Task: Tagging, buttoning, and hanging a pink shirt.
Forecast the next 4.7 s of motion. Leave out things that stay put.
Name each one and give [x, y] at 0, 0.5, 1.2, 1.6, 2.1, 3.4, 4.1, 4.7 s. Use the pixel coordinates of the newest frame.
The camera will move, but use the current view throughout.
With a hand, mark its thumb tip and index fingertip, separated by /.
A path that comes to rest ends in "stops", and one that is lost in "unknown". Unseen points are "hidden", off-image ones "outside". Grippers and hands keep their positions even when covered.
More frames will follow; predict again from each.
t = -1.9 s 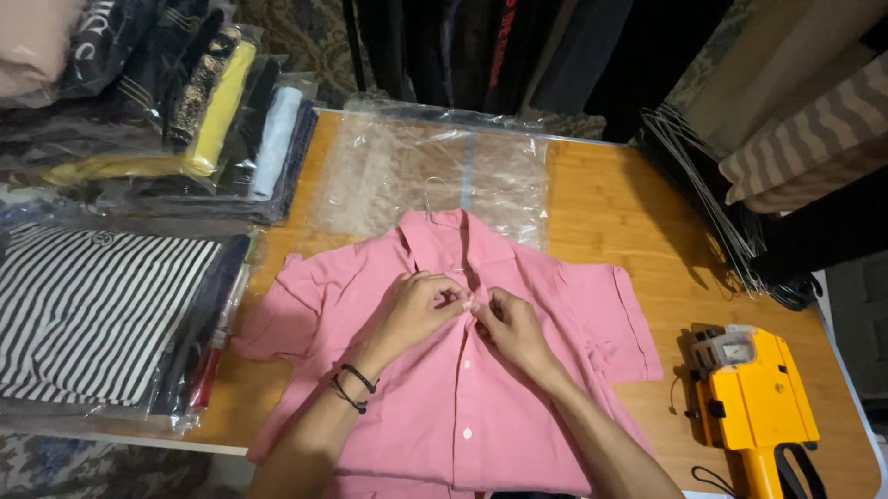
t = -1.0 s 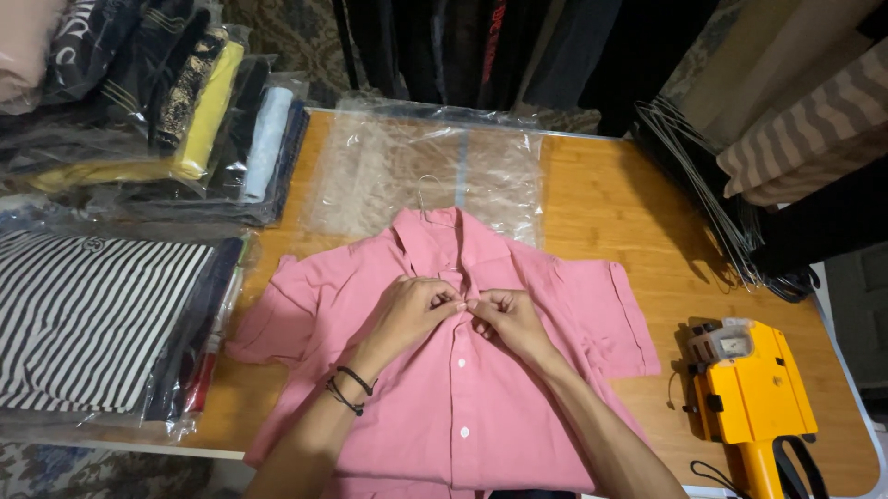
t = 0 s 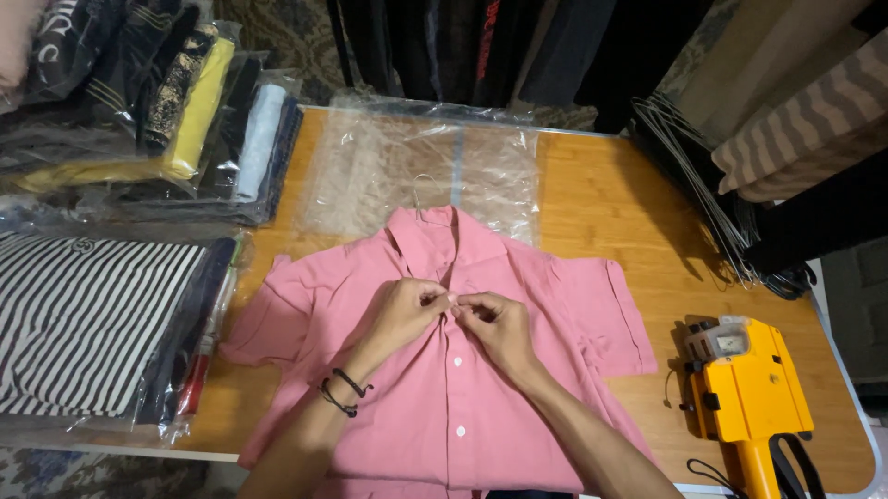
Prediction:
left hand: [452, 298]/[450, 306] [450, 299]/[449, 304] [448, 302]/[441, 306] [446, 300]/[440, 303] [450, 306]/[436, 304] [454, 308]/[443, 300] [450, 300]/[441, 301] [404, 257]/[389, 232]
right hand: [459, 311]/[455, 302] [459, 311]/[457, 310] [458, 309]/[458, 312] [456, 308]/[459, 309] [459, 312]/[462, 308] [471, 301]/[464, 305] [463, 312]/[462, 300] [466, 308]/[474, 278]

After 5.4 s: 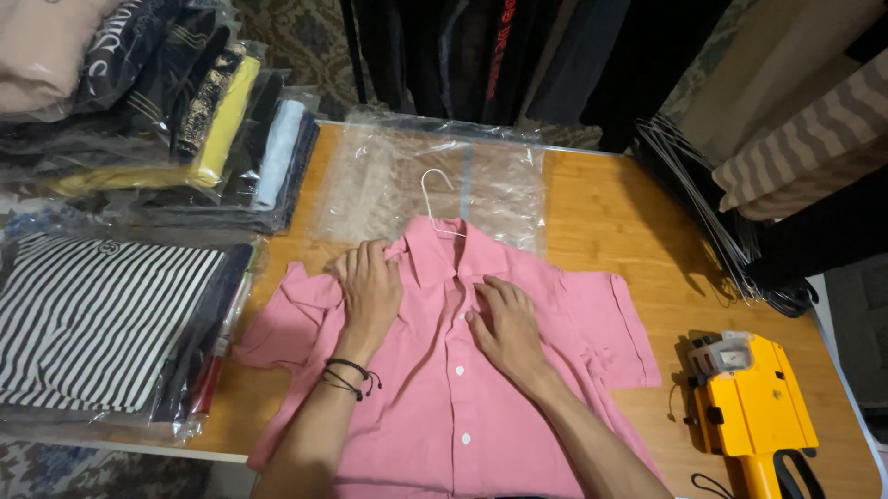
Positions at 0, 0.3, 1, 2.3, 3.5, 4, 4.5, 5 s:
left hand: [395, 259]/[387, 245] [420, 272]/[423, 259] [434, 290]/[426, 271] [441, 239]/[443, 233] [430, 256]/[432, 251] [436, 267]/[421, 251] [448, 279]/[444, 266] [438, 270]/[438, 254]
right hand: [471, 315]/[480, 286] [503, 299]/[520, 276] [559, 272]/[551, 274] [496, 236]/[499, 234] [525, 258]/[526, 250] [522, 257]/[522, 250] [525, 250]/[529, 242] [525, 257]/[533, 241]

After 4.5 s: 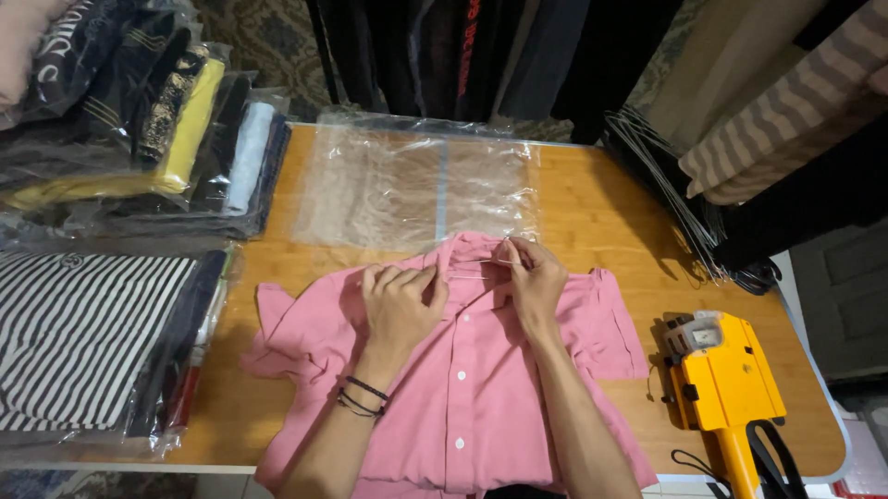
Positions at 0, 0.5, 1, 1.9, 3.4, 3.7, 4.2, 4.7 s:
pink shirt on a wire hanger: [455, 371] [454, 371] [452, 371] [454, 372] [455, 369] [456, 368] [454, 370] [464, 311]
left hand: [434, 279]/[430, 266] [424, 270]/[423, 254] [399, 254]/[392, 242] [415, 259]/[411, 245] [416, 258]/[413, 245] [418, 257]/[412, 245] [417, 256]/[412, 245] [417, 232]/[417, 221]
right hand: [510, 247]/[514, 239] [510, 254]/[517, 238] [508, 260]/[532, 230] [506, 258]/[514, 252] [504, 258]/[513, 253] [505, 258]/[516, 253] [504, 259]/[513, 255] [522, 238]/[533, 233]

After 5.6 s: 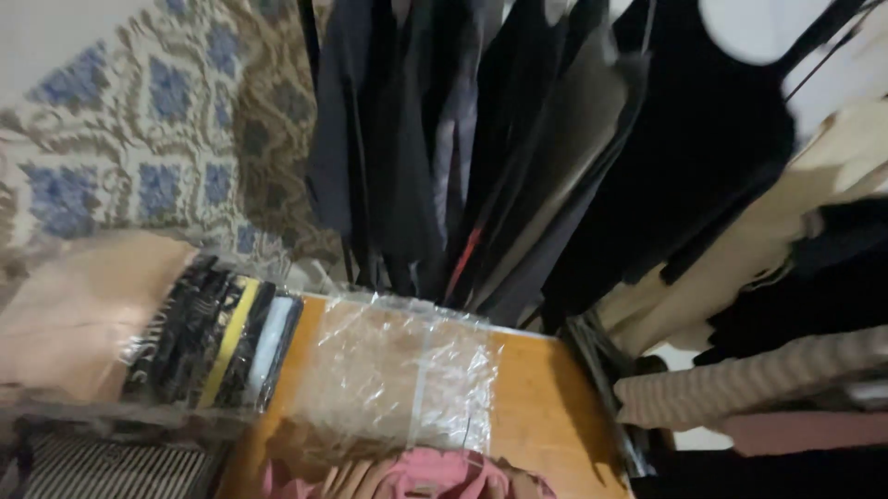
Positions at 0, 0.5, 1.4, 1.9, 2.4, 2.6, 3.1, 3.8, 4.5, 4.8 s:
pink shirt on a wire hanger: [430, 478] [433, 476] [301, 492] [199, 384] [119, 300] [91, 270] [184, 219] [251, 209] [308, 190] [312, 202]
dark garment on a black hanger: [347, 139] [347, 139] [347, 139] [363, 177] [379, 212] [376, 200] [385, 200] [351, 179] [335, 178] [334, 168]
left hand: [390, 470]/[389, 458] [381, 451]/[373, 433] [159, 480]/[160, 427] unknown
right hand: [495, 472]/[501, 477] [507, 444]/[517, 435] [391, 316]/[403, 296] [346, 95]/[358, 81] [337, 166]/[358, 119] [345, 141]/[379, 121] [363, 135]/[381, 129] [350, 128]/[363, 129] [313, 138]/[340, 133] [311, 181]/[325, 162]

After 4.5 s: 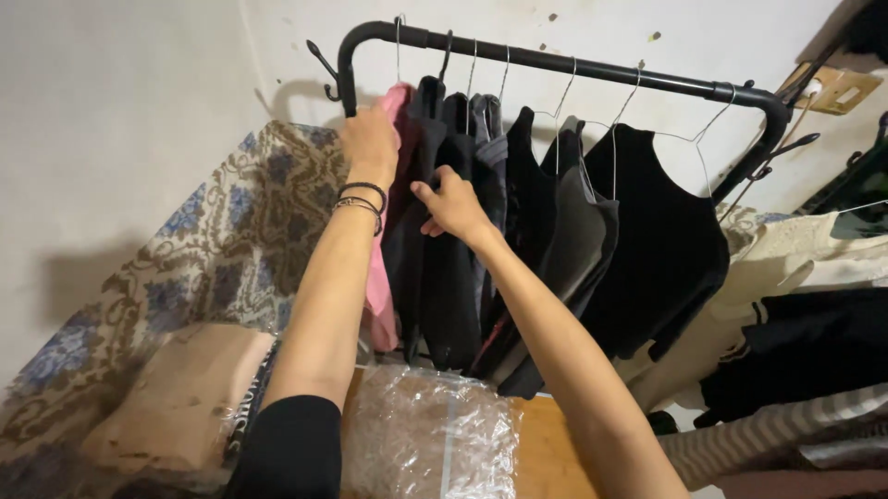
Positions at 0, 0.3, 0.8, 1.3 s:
pink shirt on a wire hanger: [384, 229] [384, 240] [390, 174] [407, 200]
dark garment on a black hanger: [412, 222] [413, 213] [413, 203] [462, 219]
left hand: [380, 119]/[380, 119] [384, 125]/[379, 129] [382, 187]/[376, 175] [396, 189]/[392, 188]
right hand: [415, 184]/[432, 183] [404, 219]/[413, 206] [395, 231]/[425, 213] [506, 224]/[490, 223]

